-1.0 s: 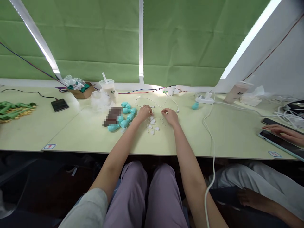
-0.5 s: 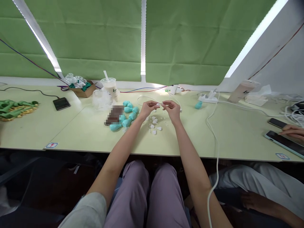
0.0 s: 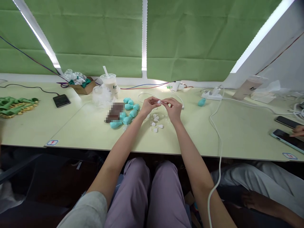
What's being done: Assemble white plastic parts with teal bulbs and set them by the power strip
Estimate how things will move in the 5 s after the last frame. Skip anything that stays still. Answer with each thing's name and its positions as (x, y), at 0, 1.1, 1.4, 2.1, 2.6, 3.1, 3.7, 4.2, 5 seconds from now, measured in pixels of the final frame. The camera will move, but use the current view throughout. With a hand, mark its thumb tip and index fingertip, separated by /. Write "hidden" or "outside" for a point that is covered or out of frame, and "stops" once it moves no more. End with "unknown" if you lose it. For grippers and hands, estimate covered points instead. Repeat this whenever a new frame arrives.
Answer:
small white plastic part: (160, 102) (161, 104) (162, 104) (162, 105) (163, 103) (163, 103) (181, 103) (186, 112) (185, 116)
left hand: (163, 106)/(159, 101) (164, 104)/(162, 103) (164, 107)/(165, 103) (165, 106)/(166, 104) (165, 104)/(165, 102) (165, 104)/(165, 102) (153, 98)/(154, 99) (148, 99)/(150, 101) (145, 97)/(147, 99)
right hand: (162, 102)/(160, 102) (161, 104)/(163, 102) (163, 105)/(164, 102) (163, 105)/(164, 104) (164, 103)/(163, 102) (164, 103)/(165, 102) (178, 103)/(178, 100) (188, 114)/(187, 111) (163, 103)/(160, 102)

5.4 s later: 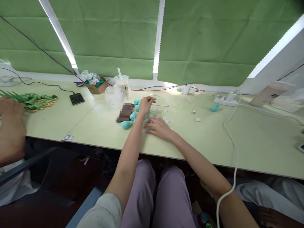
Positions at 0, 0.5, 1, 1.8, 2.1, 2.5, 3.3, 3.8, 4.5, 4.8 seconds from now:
small white plastic part: hidden hidden (162, 104) (161, 99) (170, 105) stops
left hand: (154, 98)/(156, 100) (170, 112)/(169, 114) (164, 104)/(163, 103) (162, 99)/(163, 98) (170, 105)/(172, 105) (171, 106)/(173, 106) (171, 104)/(173, 105) (174, 105)/(175, 107) stops
right hand: (147, 132)/(145, 128) (170, 111)/(170, 109) (168, 113)/(167, 113) (169, 107)/(168, 108) (174, 103)/(173, 102) (173, 104)/(172, 104) (173, 103)/(173, 99) (173, 105)/(171, 101) stops

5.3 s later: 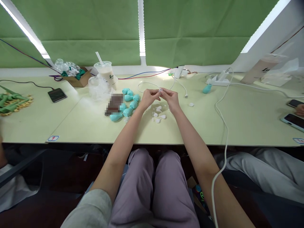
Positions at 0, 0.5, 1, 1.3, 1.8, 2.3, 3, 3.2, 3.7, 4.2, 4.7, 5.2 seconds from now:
small white plastic part: (191, 104) (191, 104) (191, 104) (191, 104) (191, 104) (191, 104) (191, 104) (191, 104) hidden hidden hidden (167, 88)
small white plastic part: (161, 91) (160, 92) (160, 92) (162, 91) (198, 94) (192, 99) (189, 101) (189, 101) (189, 98) (190, 99) (175, 96) (155, 93)
left hand: (163, 92)/(164, 94) (162, 95)/(164, 94) (161, 94)/(163, 94) (163, 94)/(163, 90) (153, 92)/(155, 91) (153, 95)/(155, 96) (153, 95)/(155, 96) (153, 95)/(155, 96) (154, 95)/(155, 96) (152, 96)/(154, 96) (161, 91)/(163, 90) (160, 94)/(157, 91)
right hand: (161, 91)/(159, 88) (161, 91)/(160, 89) (164, 90)/(160, 89) (162, 92)/(162, 89) (196, 92)/(197, 91) (192, 96)/(193, 99) (192, 99)/(194, 100) (189, 107)/(192, 104) (189, 99)/(186, 97) (194, 100)/(192, 98) (162, 96)/(159, 96) (165, 91)/(165, 84)

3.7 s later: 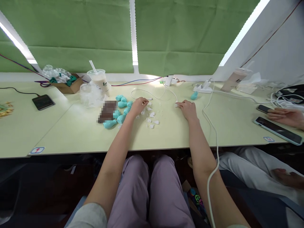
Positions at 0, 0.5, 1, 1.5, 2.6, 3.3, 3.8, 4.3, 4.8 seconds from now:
small white plastic part: hidden hidden hidden (160, 97) (154, 98) (155, 101) stops
small white plastic part: (179, 104) (180, 105) (167, 103) (149, 100) (150, 98) (153, 101) stops
left hand: (147, 103)/(149, 103) (146, 103)/(148, 103) (154, 99)/(156, 98) (153, 102)/(150, 99) (153, 101)/(151, 97) (156, 103)/(155, 99) stops
right hand: (179, 106)/(176, 104) (184, 106)/(182, 105) (155, 103)/(153, 103) (158, 99)/(157, 92) (156, 100)/(154, 96) (156, 102)/(157, 100) stops

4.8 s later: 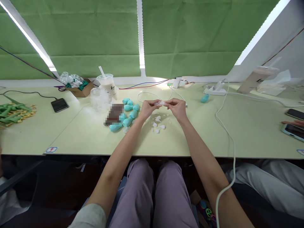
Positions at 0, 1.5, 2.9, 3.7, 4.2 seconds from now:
teal bulb: (136, 108) (136, 109) (158, 105) (158, 107) (158, 102)
left hand: (162, 106)/(162, 102) (137, 104)/(134, 104) (162, 106)/(161, 104) (163, 107)/(162, 105) (162, 102)/(161, 98)
right hand: (164, 103)/(164, 103) (166, 101)/(166, 100) (165, 104)/(164, 101) (164, 106)/(163, 104) (162, 102)/(167, 89)

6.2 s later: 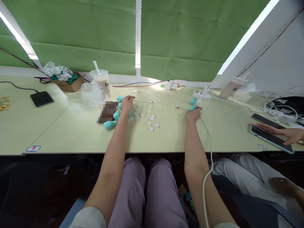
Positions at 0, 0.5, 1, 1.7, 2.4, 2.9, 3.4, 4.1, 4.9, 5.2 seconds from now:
teal bulb: (193, 108) (191, 110) (183, 109) (197, 108) stops
left hand: (131, 98)/(135, 98) (133, 98)/(137, 99) (133, 98)/(136, 99) (134, 99)/(137, 100) (144, 108)/(144, 107) (136, 112)/(136, 110) (138, 108)/(137, 108) (152, 114)/(154, 112) (155, 118)/(157, 118) (154, 119)/(158, 117)
right hand: (189, 111)/(196, 107) (182, 97)/(187, 92) (183, 111)/(181, 107) (194, 110)/(198, 108) (161, 109)/(156, 107) (163, 114)/(161, 114) (161, 109)/(162, 109) (159, 107)/(158, 107) stops

